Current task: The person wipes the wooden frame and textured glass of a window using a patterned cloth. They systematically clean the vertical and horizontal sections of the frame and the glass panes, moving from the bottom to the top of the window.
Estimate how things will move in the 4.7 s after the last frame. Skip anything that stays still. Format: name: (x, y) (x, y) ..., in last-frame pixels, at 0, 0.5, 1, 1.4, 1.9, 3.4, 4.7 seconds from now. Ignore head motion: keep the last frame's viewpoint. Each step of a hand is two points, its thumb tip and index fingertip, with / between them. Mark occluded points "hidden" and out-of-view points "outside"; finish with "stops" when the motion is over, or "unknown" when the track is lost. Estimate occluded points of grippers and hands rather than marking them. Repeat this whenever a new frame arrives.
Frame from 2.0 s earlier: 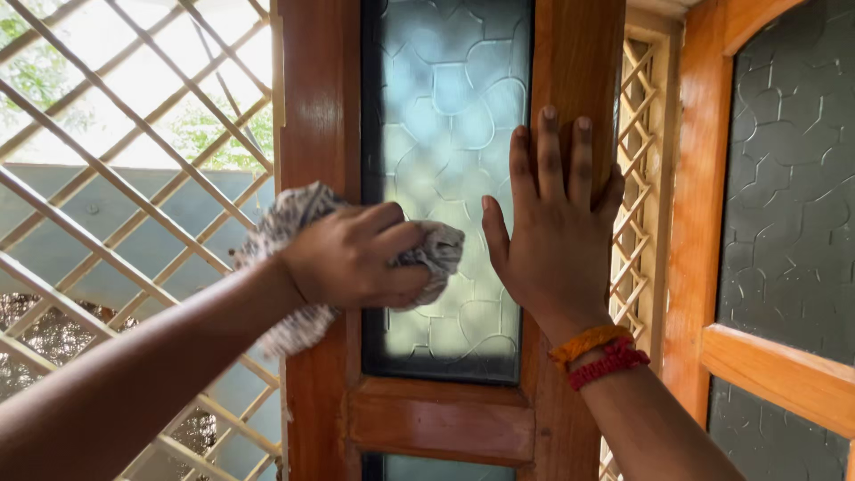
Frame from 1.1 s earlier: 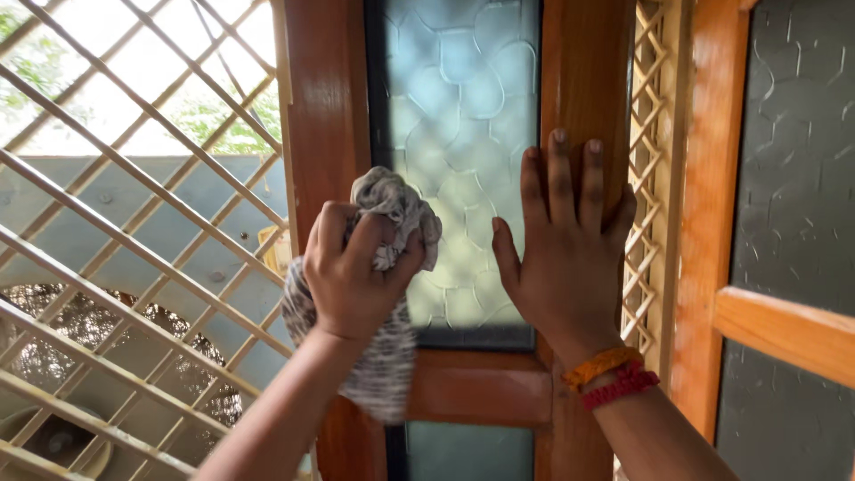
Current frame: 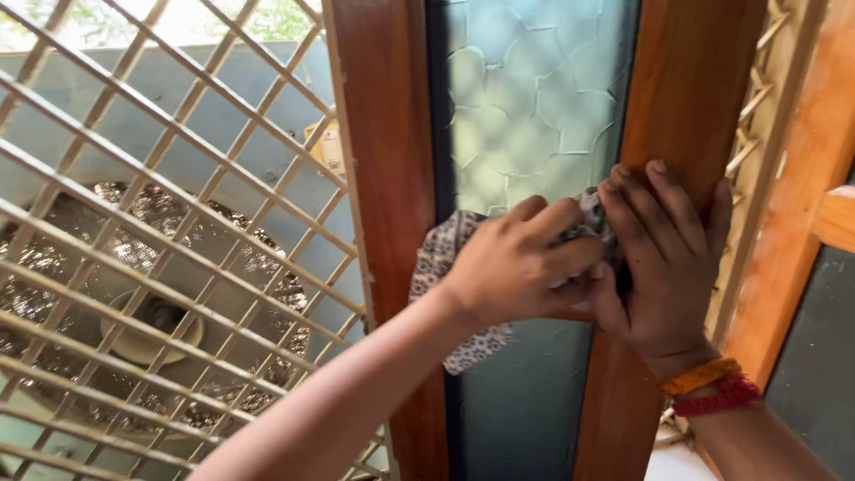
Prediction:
patterned cloth: (488, 274) (370, 251) (462, 270) (353, 250) (481, 291) (436, 447) outside
left hand: (592, 278)/(584, 255) (445, 277)/(442, 256) (552, 277)/(551, 255) (421, 289)/(418, 275) (580, 313)/(565, 299) outside/(515, 467) outside
right hand: (603, 250)/(605, 186) (598, 250)/(602, 202) (585, 264)/(596, 218) (573, 284)/(587, 239) (604, 295)/(622, 243) (580, 426)/(602, 375) outside

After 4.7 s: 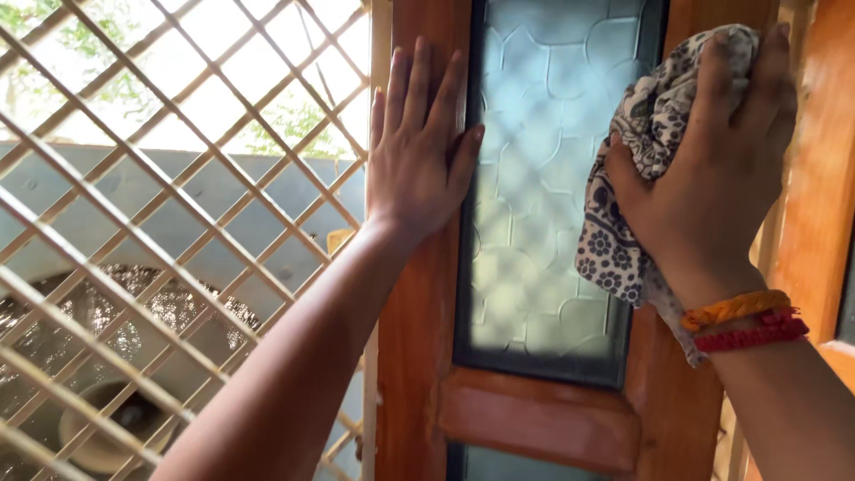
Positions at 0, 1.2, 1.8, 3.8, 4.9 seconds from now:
patterned cloth: (661, 174) (548, 60) (478, 131) (642, 91) (665, 181)
left hand: (477, 131)/(454, 51) (464, 130)/(429, 51) (438, 208)/(415, 142) (493, 139)/(434, 70) (475, 221)/(457, 137)
right hand: (632, 153)/(716, 67) (516, 7)/outside (445, 129)/(474, 49) (683, 1)/outside (642, 142)/(727, 66)

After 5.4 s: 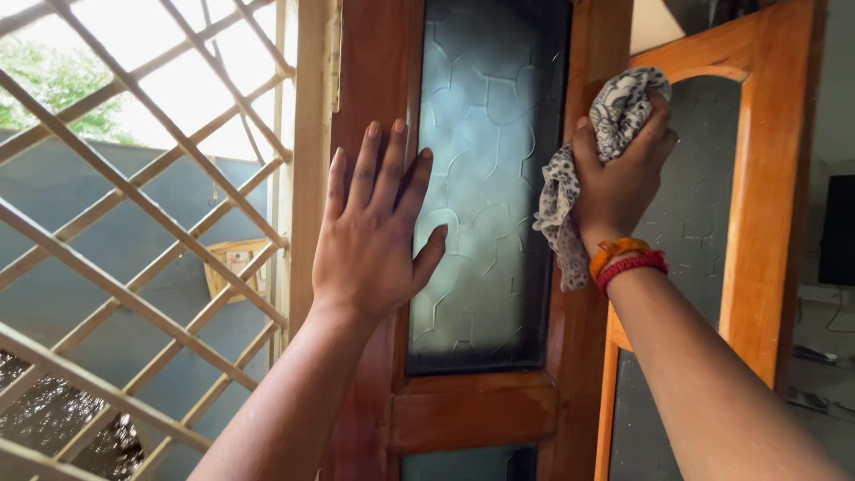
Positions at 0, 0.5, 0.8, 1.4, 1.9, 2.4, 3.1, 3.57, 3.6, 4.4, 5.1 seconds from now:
patterned cloth: (597, 160) (587, 164) (575, 145) (536, 134) (500, 123) (506, 153) (538, 170) (557, 143) (563, 141) (515, 186) (521, 181)
left hand: (444, 224)/(420, 150) (444, 222)/(423, 145) (442, 226)/(423, 148) (447, 227)/(429, 141) (450, 221)/(431, 138) (436, 215)/(423, 140) (430, 222)/(437, 156) (455, 114)/(434, 30) (455, 115)/(434, 32) (443, 109)/(416, 22) (441, 140)/(417, 56)
right hand: (584, 124)/(656, 91) (590, 118)/(660, 100) (561, 116)/(627, 81) (512, 110)/(552, 58) (479, 69)/(540, 24) (476, 139)/(499, 75) (528, 140)/(558, 81) (536, 117)/(594, 65) (539, 115)/(600, 63) (494, 182)/(516, 113) (497, 165)/(533, 107)

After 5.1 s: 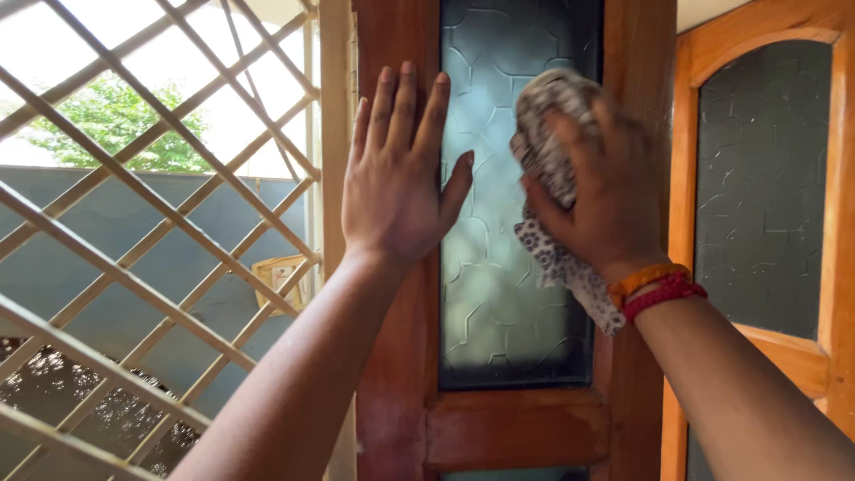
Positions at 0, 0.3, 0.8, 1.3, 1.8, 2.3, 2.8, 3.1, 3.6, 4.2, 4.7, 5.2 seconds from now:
patterned cloth: (558, 187) (547, 203) (534, 238) (511, 266) (578, 270) (499, 305) (537, 287) (514, 312) outside (578, 297) (647, 450) (642, 339)
left hand: (467, 152)/(436, 69) (474, 207)/(445, 124) (477, 229)/(453, 150) (478, 231)/(455, 152) (471, 232)/(458, 154) (463, 235)/(454, 155) (469, 250)/(452, 175) (484, 350)/(477, 268) (486, 381)/(478, 302) (480, 379)/(473, 305) (477, 380)/(470, 305) (485, 396)/(472, 324)
right hand: (531, 172)/(566, 107) (517, 185)/(564, 144) (510, 228)/(550, 179) (502, 265)/(530, 211) (526, 268)/(592, 234) (498, 303)/(531, 255) (509, 284)/(574, 242) (497, 330)/(530, 281) outside/(569, 477) (610, 235)/(667, 211) (653, 401)/(693, 389) (643, 329)/(710, 310)

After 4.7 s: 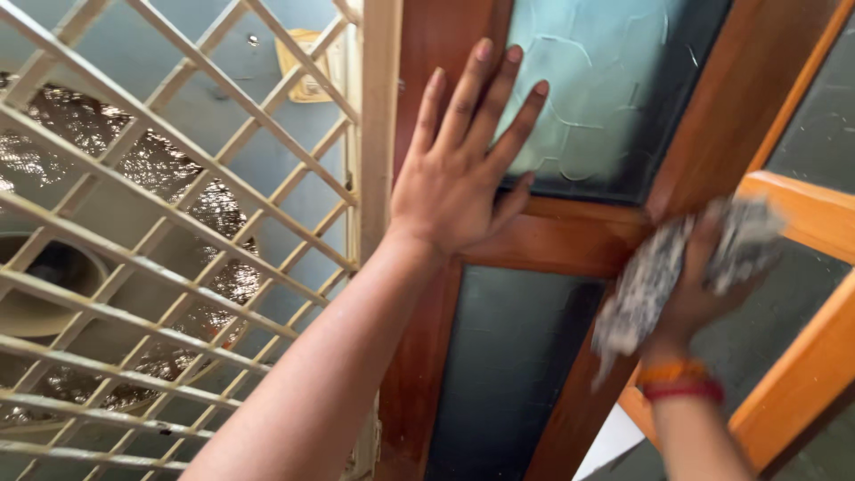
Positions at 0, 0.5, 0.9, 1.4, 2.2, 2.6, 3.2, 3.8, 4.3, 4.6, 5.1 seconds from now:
patterned cloth: (675, 274) (721, 165) (673, 278) (724, 170) (524, 204) (519, 277) (518, 285) (478, 155) (462, 268) (502, 165) (479, 129)
left hand: (529, 173)/(544, 80) (533, 192)/(540, 106) (531, 197)/(537, 111) (533, 195)/(542, 110) (520, 202)/(519, 111) (543, 244)/(546, 149) (522, 304)/(527, 257) (463, 165)/(448, 98) (457, 275)/(477, 237) (475, 190)/(480, 133) (463, 142)/(493, 67)
right hand: (705, 228)/(751, 226) (729, 152)/(826, 138) (684, 233)/(750, 224) (738, 147)/(834, 145) (508, 199)/(527, 136) (540, 201)/(525, 176) (570, 175)/(608, 108) (570, 184)/(607, 119) (583, 186)/(605, 129) stops

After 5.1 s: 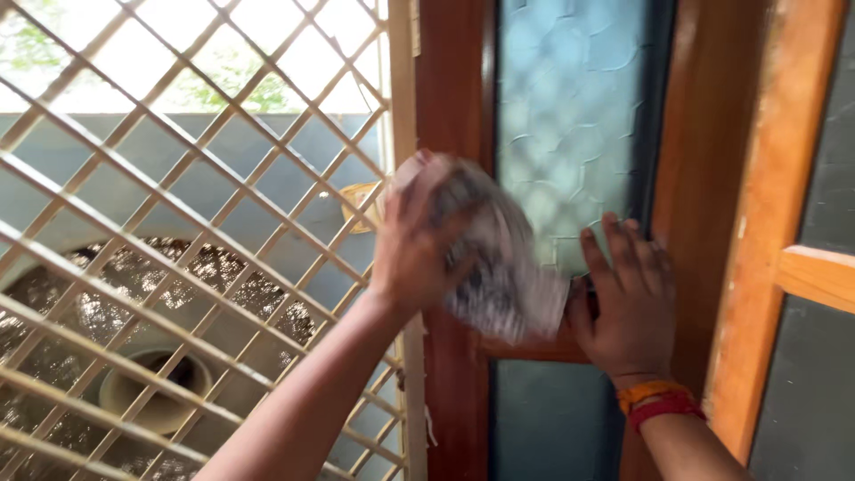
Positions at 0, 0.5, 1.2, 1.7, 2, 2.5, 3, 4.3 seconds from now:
patterned cloth: (481, 247) (504, 396) (492, 371) (503, 353) (506, 182) (493, 244) (475, 301) hidden
left hand: (472, 257)/(483, 205) (499, 391)/(530, 376) (505, 355)/(543, 338) (505, 316)/(538, 301) (482, 185)/(520, 153) (481, 227)/(517, 207) (476, 275)/(515, 274) unknown
right hand: (579, 279)/(585, 233) (581, 279)/(586, 229) (583, 278)/(586, 231) (582, 280)/(588, 232) (583, 275)/(588, 234) (586, 279)/(590, 232) (589, 283)/(589, 235) (600, 284)/(593, 240)

